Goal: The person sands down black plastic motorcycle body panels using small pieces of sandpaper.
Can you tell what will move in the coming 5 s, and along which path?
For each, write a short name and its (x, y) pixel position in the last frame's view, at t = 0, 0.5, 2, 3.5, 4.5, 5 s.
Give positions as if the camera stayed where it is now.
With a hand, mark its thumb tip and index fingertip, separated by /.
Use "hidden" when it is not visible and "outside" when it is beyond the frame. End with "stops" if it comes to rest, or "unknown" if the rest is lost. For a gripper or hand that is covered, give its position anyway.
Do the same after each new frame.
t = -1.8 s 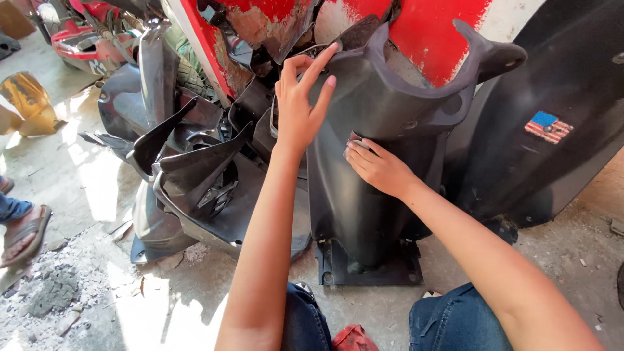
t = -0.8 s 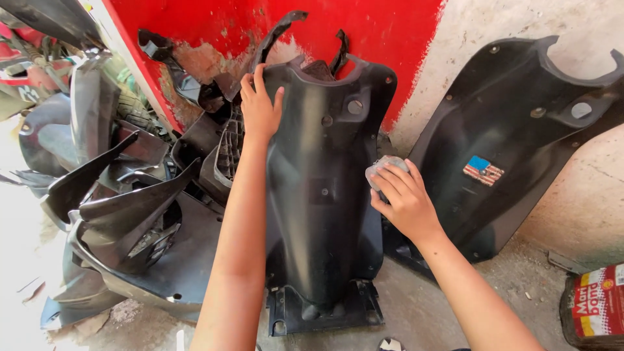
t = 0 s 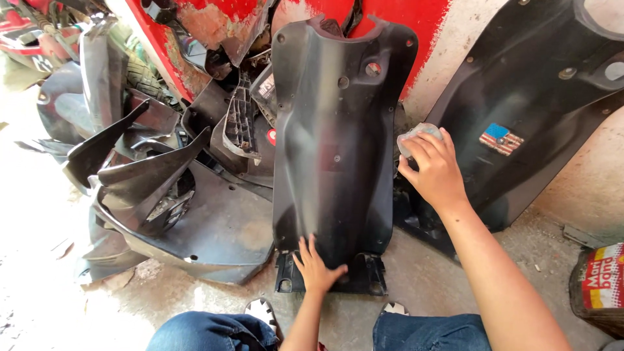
small gray piece of sandpaper: (418, 139) (408, 144) (330, 164) (320, 144) (327, 142) (325, 149)
left hand: (347, 266)/(308, 235) (332, 292)/(336, 286) (360, 235)/(332, 214) (352, 235)/(325, 215) stops
right hand: (402, 156)/(404, 141) (394, 163)/(393, 147) (334, 181)/(322, 169) (316, 148)/(320, 138) (323, 151)/(328, 129) (326, 169)/(315, 151)

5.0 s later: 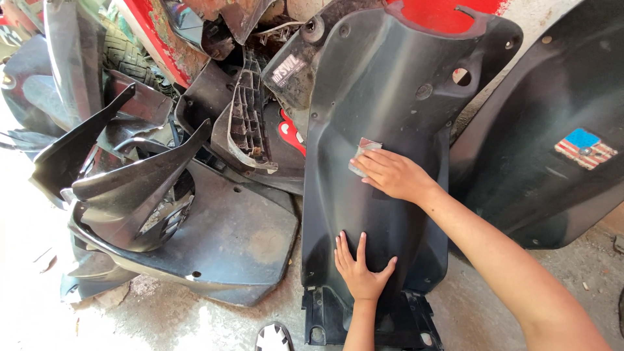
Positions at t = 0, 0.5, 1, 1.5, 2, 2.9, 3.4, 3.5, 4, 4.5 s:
small gray piece of sandpaper: (365, 156) (352, 142) (346, 148) (354, 111) (358, 96) (375, 72) (347, 107) (342, 115) (350, 111) (348, 104)
left hand: (392, 256)/(362, 233) (393, 255)/(361, 233) (392, 255)/(359, 232) (393, 256)/(361, 232) (393, 255)/(362, 231) (394, 255)/(362, 232) (394, 255)/(362, 233) (394, 256)/(362, 232) (396, 243)/(343, 216) (384, 214)/(324, 195)
right hand: (364, 180)/(352, 159) (351, 161)/(346, 142) (345, 165)/(338, 152) (354, 134)/(347, 120) (353, 123)/(354, 108) (363, 106)/(365, 79) (343, 114)/(343, 97) (337, 142)/(346, 129) (345, 138)/(347, 117) (340, 131)/(339, 120)

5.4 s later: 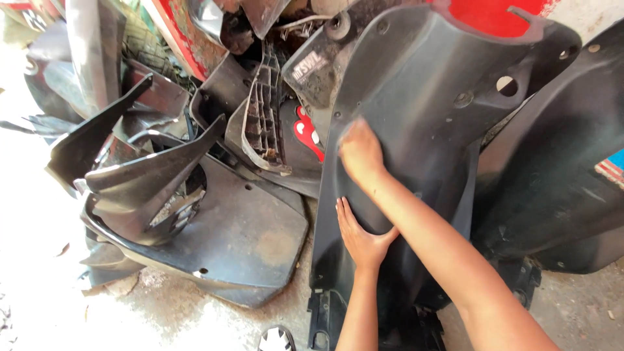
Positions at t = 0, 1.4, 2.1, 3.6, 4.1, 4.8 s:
small gray piece of sandpaper: (352, 131) (350, 164) (354, 142) (349, 187) (351, 196) (383, 151)
left hand: (400, 222)/(342, 199) (396, 220)/(336, 201) (398, 222)/(330, 204) (392, 223)/(330, 203) (387, 224)/(332, 202) (355, 219)/(342, 198)
right hand: (344, 149)/(350, 144) (350, 181)/(346, 167) (348, 164)/(347, 152) (349, 209)/(347, 200) (356, 219)/(346, 205) (379, 175)/(372, 158)

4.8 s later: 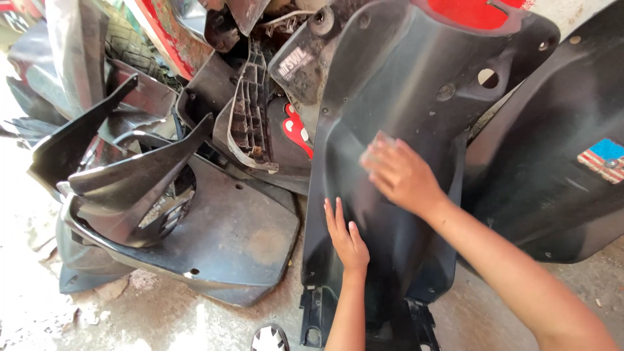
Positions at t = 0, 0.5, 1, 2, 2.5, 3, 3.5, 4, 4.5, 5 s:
small gray piece of sandpaper: (376, 151) (375, 169) (371, 196) (376, 225) (386, 211) (402, 191) (425, 178) (404, 200) (381, 233) (382, 223)
right hand: (373, 176)/(365, 158) (371, 193)/(363, 178) (372, 219)/(362, 205) (384, 249)/(372, 237) (395, 233)/(381, 221) (405, 220)/(395, 211) (412, 210)/(405, 197) (399, 225)/(394, 211) (388, 254)/(378, 244) (390, 247)/(378, 233)

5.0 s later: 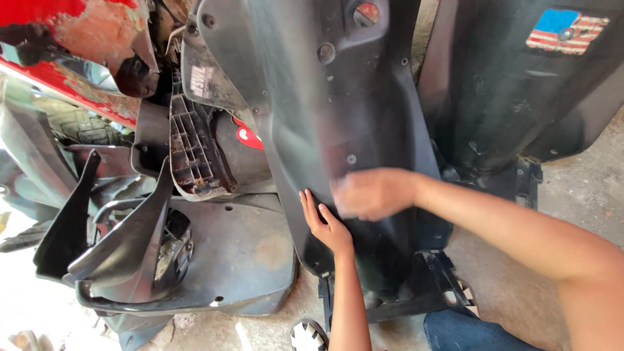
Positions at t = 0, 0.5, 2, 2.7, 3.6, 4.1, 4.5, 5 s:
small gray piece of sandpaper: (342, 196) (352, 195) (375, 157) (351, 189) (383, 115) (361, 125) stops
right hand: (359, 215)/(341, 208) (373, 214)/(355, 208) (375, 183)/(365, 174) (352, 211)/(343, 194) (376, 136)/(374, 112) (361, 141)/(359, 119) (350, 140)/(360, 120) (355, 139)/(361, 120)

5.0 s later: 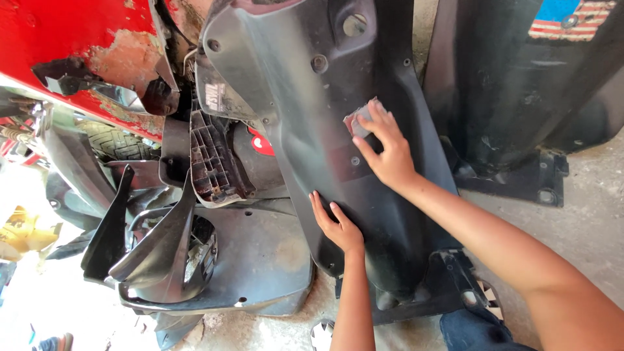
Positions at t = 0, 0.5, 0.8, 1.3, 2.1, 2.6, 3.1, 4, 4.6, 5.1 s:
small gray piece of sandpaper: (364, 119) (388, 97) (384, 93) (379, 93) (376, 87) (392, 86) (396, 90) (378, 121) (390, 122) (408, 119)
right hand: (360, 137)/(364, 118) (381, 108)/(385, 94) (372, 107)/(380, 88) (375, 104)/(384, 83) (379, 100)/(380, 82) (383, 95)/(385, 78) (399, 97)/(397, 86) (373, 133)/(373, 119) (380, 136)/(381, 120) (401, 132)/(402, 119)

